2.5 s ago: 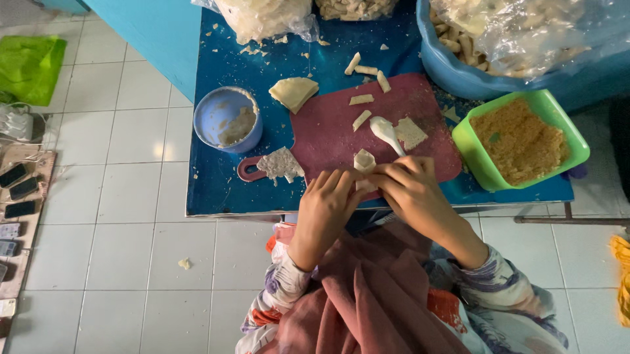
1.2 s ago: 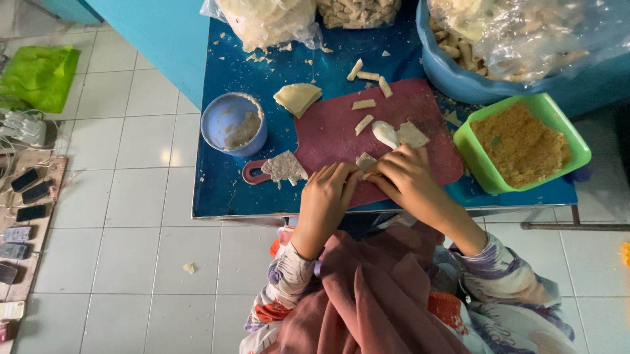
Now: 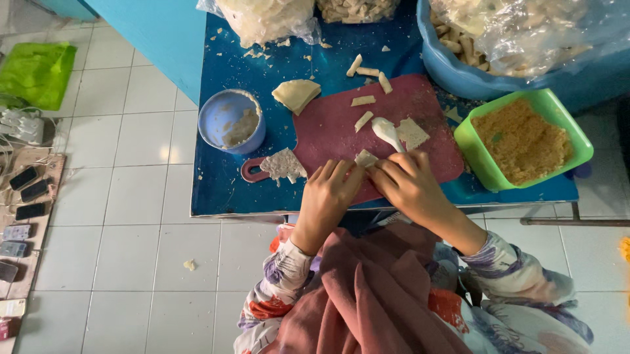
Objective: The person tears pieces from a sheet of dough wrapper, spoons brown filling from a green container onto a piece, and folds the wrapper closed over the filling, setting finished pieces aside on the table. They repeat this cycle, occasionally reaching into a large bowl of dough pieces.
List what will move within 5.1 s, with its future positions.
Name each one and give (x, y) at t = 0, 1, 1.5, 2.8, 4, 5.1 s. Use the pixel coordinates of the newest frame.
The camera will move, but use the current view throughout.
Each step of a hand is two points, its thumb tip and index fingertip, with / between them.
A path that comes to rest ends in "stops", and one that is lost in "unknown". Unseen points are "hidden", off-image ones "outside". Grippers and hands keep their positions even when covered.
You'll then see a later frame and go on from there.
small rolled dough wrapper: (365, 161) (364, 163) (364, 160) (385, 90) stops
thin ragged dough wrapper: (285, 164) (285, 164) (285, 164) (359, 168) (349, 174) (349, 174)
pale triangular wrapper piece: (412, 134) (412, 134) (412, 134) (408, 135) (366, 171) (366, 179)
left hand: (357, 180)/(360, 168) (361, 175)/(361, 157) (354, 175)/(358, 151) (341, 166)/(337, 156) (355, 180)/(364, 176) (372, 186)/(367, 174)
right hand: (375, 182)/(370, 168) (372, 173)/(369, 160) (379, 173)/(372, 159) (415, 135)/(419, 126) (390, 168)/(387, 159) (378, 176)/(380, 173)

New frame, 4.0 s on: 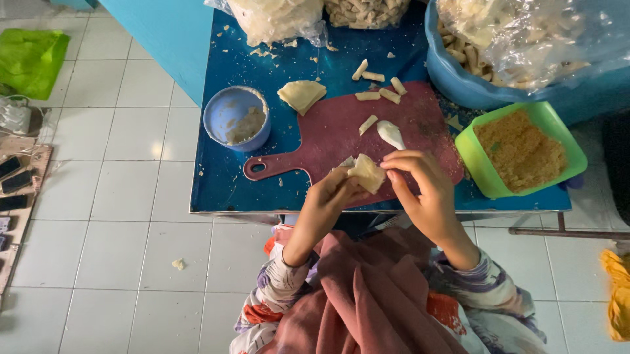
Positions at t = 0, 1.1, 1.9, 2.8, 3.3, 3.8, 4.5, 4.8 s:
clear plastic bag of wrapper scraps: (527, 37) (527, 37) (513, 24) (523, 14) (524, 13) (522, 19) (527, 11) (524, 0)
left hand: (354, 183)/(363, 180) (371, 189)/(367, 177) (353, 178)/(353, 170) (354, 178)/(354, 166) (348, 175)/(350, 163) (346, 175)/(347, 162) (463, 152)/(474, 138) (499, 92)/(532, 46)
right hand: (390, 172)/(388, 163) (377, 180)/(380, 176) (506, 25)/outside outside outside (475, 46)/(469, 22) (510, 21)/outside (520, 35)/(525, 9)

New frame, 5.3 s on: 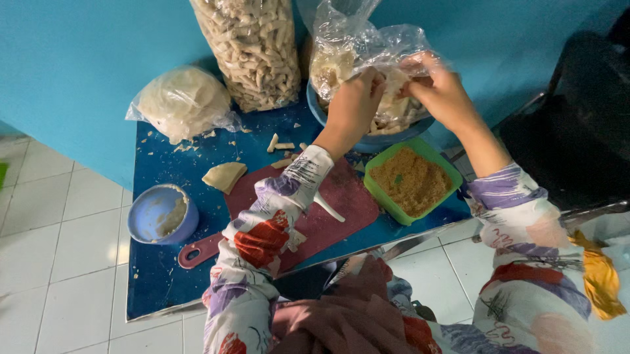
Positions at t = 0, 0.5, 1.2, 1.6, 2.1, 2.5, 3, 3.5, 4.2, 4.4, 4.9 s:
crumpled wrapper scrap: hidden hidden (403, 71) (392, 116) (312, 211) (297, 217) (325, 216) (316, 225) (307, 243) (311, 236) (280, 223)
clear plastic bag of wrapper scraps: (366, 54) (366, 58) (366, 61) (394, 86) stops
left hand: (389, 77)/(385, 72) (400, 81)/(387, 75) (385, 85)/(381, 83) (372, 114)/(382, 94) (317, 218)/(300, 202) (298, 227)/(292, 221) (286, 230)/(287, 229) (287, 244)/(304, 235) (303, 247)/(300, 239) (303, 245)/(300, 243) (277, 230)/(286, 224)
right hand: (403, 82)/(395, 62) (397, 76)/(395, 64) (410, 65)/(404, 60) (406, 120)/(403, 111) (323, 214)/(325, 204) (305, 222)/(307, 216) (332, 215)/(328, 210) (325, 228)/(320, 216) (319, 233)/(317, 228) (327, 219)/(324, 216) (306, 239)/(307, 224)

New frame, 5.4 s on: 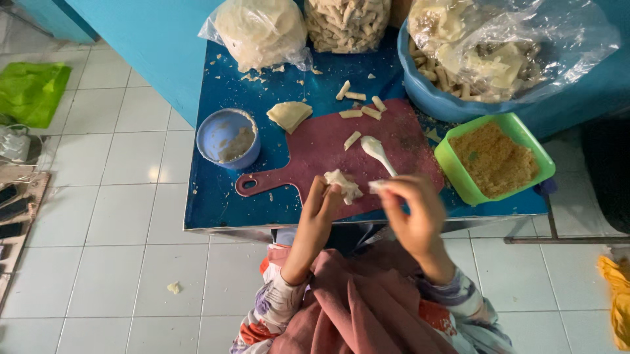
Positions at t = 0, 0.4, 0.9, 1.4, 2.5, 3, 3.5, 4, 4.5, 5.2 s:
crumpled wrapper scrap: (337, 180) (339, 178) (347, 189) (340, 187) (337, 187) hidden hidden hidden hidden hidden
left hand: (336, 186)/(342, 181) (342, 188)/(341, 181) (341, 188)/(339, 178) (331, 180)/(330, 173) (321, 187)/(322, 179) (336, 212)/(341, 180) (340, 211)/(343, 180) (373, 216)/(344, 177) (386, 218)/(346, 181) (377, 214)/(345, 180)
right hand: (383, 190)/(389, 185) (512, 103)/(533, 82) (355, 186)/(357, 180) (351, 184)/(354, 176) (345, 188)/(352, 185) (349, 184)/(354, 180) (353, 189)/(353, 180) (367, 185)/(365, 181) (426, 175)/(426, 167) (546, 111)/(551, 106)

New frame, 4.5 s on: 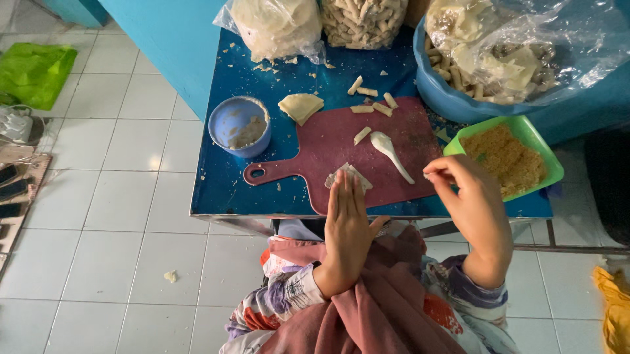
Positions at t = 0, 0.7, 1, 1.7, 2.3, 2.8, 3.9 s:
white plastic spoon: (389, 152) (389, 152) (389, 152) (376, 160) (359, 163) (363, 164) (401, 156)
left hand: (388, 216)/(352, 177) (380, 212)/(350, 176) (382, 206)/(352, 175) (375, 218)/(353, 177) (376, 219)/(353, 180) (374, 219)/(353, 180) (360, 204)/(351, 176)
right hand: (432, 174)/(433, 166) (557, 115)/(563, 111) (462, 124)/(472, 129) (386, 171)/(382, 158) (368, 181)/(353, 161) (374, 182)/(356, 167) (421, 170)/(427, 171)

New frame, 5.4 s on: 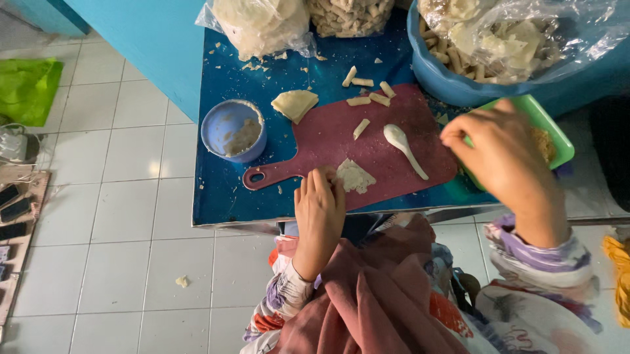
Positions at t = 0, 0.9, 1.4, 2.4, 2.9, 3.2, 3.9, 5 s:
left hand: (338, 180)/(331, 176) (345, 187)/(331, 176) (339, 181)/(336, 177) (345, 185)/(341, 178) (341, 189)/(339, 182) (342, 178)/(339, 175) (344, 174)/(341, 171) (346, 177)/(348, 155)
right hand: (445, 142)/(447, 138) (348, 183)/(347, 175) (366, 181)/(373, 175) (358, 184)/(351, 173) (359, 189)/(349, 178) (353, 186)/(349, 177) (353, 180)/(351, 170) (357, 176)/(357, 165)

